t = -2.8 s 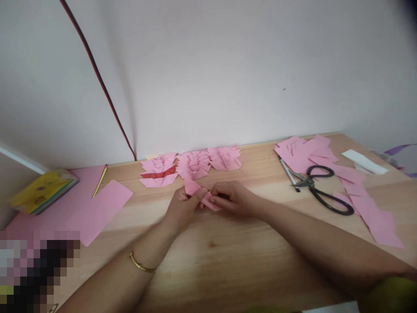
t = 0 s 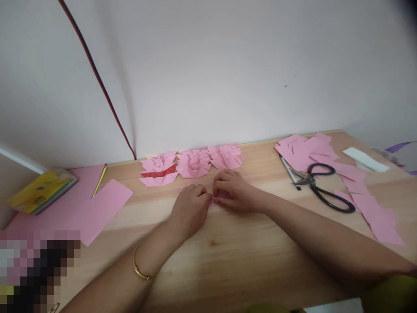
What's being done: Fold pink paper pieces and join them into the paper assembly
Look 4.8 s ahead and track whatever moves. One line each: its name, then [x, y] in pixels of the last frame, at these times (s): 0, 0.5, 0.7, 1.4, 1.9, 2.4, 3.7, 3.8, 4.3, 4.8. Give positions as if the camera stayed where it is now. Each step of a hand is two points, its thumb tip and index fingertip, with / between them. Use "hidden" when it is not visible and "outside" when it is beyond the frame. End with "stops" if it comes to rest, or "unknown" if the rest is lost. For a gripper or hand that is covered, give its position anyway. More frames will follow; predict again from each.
folded pink paper piece: [213, 199] [216, 198] [217, 198] [220, 197] [217, 197] [217, 194] [211, 195] [212, 194] [208, 197] [203, 197]
left hand: [209, 199]/[213, 199] [208, 201]/[211, 201] [209, 201]/[212, 201] [213, 209]/[220, 205] [223, 227]/[217, 204] [230, 240]/[214, 200] [223, 237]/[212, 201] [223, 235]/[212, 201] [221, 229]/[209, 207] [208, 216]/[204, 206]
right hand: [217, 198]/[217, 196] [219, 203]/[217, 196] [221, 202]/[217, 196] [221, 201]/[217, 197] [217, 202]/[212, 194] [220, 199]/[211, 191] [220, 196]/[213, 189] [219, 196]/[212, 189] [216, 199]/[208, 187] [214, 198]/[206, 190]

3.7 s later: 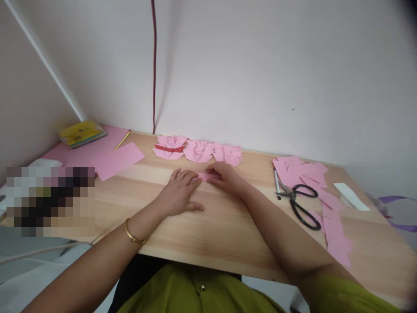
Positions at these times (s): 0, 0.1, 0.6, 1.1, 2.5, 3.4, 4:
folded pink paper piece: [204, 177] [205, 175] [201, 177] [198, 177] [194, 175] [196, 176] [198, 177]
left hand: [203, 208]/[203, 181] [203, 207]/[204, 181] [203, 202]/[200, 185] [197, 190]/[196, 183] [191, 189]/[192, 184] [189, 179]/[187, 174] [189, 179]/[190, 173]
right hand: [211, 180]/[207, 173] [210, 179]/[207, 172] [207, 181]/[204, 171] [206, 181]/[202, 173] [196, 177]/[201, 171] [207, 179]/[205, 173] [207, 181]/[205, 176]

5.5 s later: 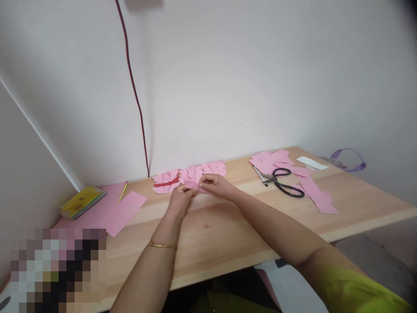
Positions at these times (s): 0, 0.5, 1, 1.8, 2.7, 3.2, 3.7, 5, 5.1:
left hand: [199, 188]/[198, 188] [196, 184]/[194, 184] [196, 187]/[194, 182] [197, 185]/[191, 190] [194, 184]/[191, 191] [193, 183]/[189, 185] [197, 185]/[196, 185] stops
right hand: [200, 186]/[201, 187] [200, 184]/[203, 185] [203, 183]/[202, 182] [201, 183]/[203, 185] [202, 190]/[197, 180] [204, 177]/[203, 170] [199, 185]/[197, 187] stops

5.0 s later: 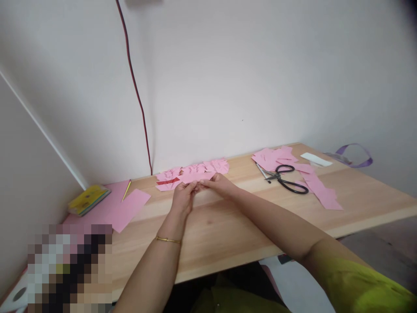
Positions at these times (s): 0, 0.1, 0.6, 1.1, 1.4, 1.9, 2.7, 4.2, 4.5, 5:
left hand: [198, 181]/[197, 182] [198, 181]/[197, 183] [194, 178]/[196, 182] [192, 177]/[197, 181] [197, 181]/[197, 182] [197, 181]/[197, 183] [198, 182]/[197, 182] [193, 180]/[188, 185] [197, 182]/[192, 187] [197, 182]/[192, 186]
right hand: [201, 181]/[198, 186] [201, 182]/[198, 186] [203, 179]/[199, 184] [204, 178]/[200, 181] [203, 180]/[199, 182] [202, 181]/[199, 183] [203, 181]/[201, 181] [203, 190]/[199, 173] [203, 187]/[199, 185] [204, 187]/[201, 184]

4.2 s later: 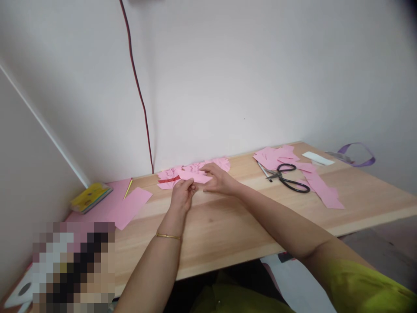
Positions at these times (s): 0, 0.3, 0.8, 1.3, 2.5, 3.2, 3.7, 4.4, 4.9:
folded pink paper piece: [195, 177] [199, 178] [199, 177] [197, 176] [198, 178] [205, 182] [203, 181] stops
left hand: [195, 178]/[190, 184] [199, 181]/[193, 185] [198, 180]/[194, 184] [196, 179]/[192, 183] [200, 181]/[198, 179] [203, 183]/[200, 185] [201, 182]/[196, 183] [200, 178]/[195, 175] [201, 179]/[198, 180]
right hand: [204, 188]/[200, 171] [205, 186]/[200, 183] [206, 185]/[203, 182] [210, 171]/[208, 167] [208, 179]/[205, 177] [209, 172]/[208, 175] [206, 181]/[207, 183] stops

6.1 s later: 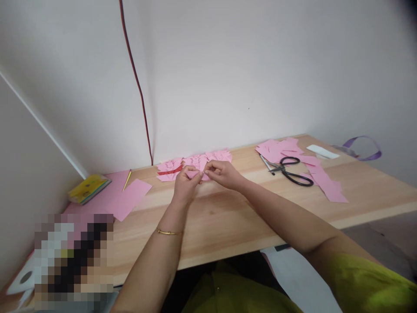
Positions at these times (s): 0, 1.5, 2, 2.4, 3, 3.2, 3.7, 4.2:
left hand: [203, 173]/[199, 174] [204, 174]/[199, 168] [209, 177]/[205, 174] [207, 176]/[203, 173] [211, 178]/[208, 176] [209, 178]/[206, 176] [208, 176]/[204, 174] [205, 172]/[203, 175]

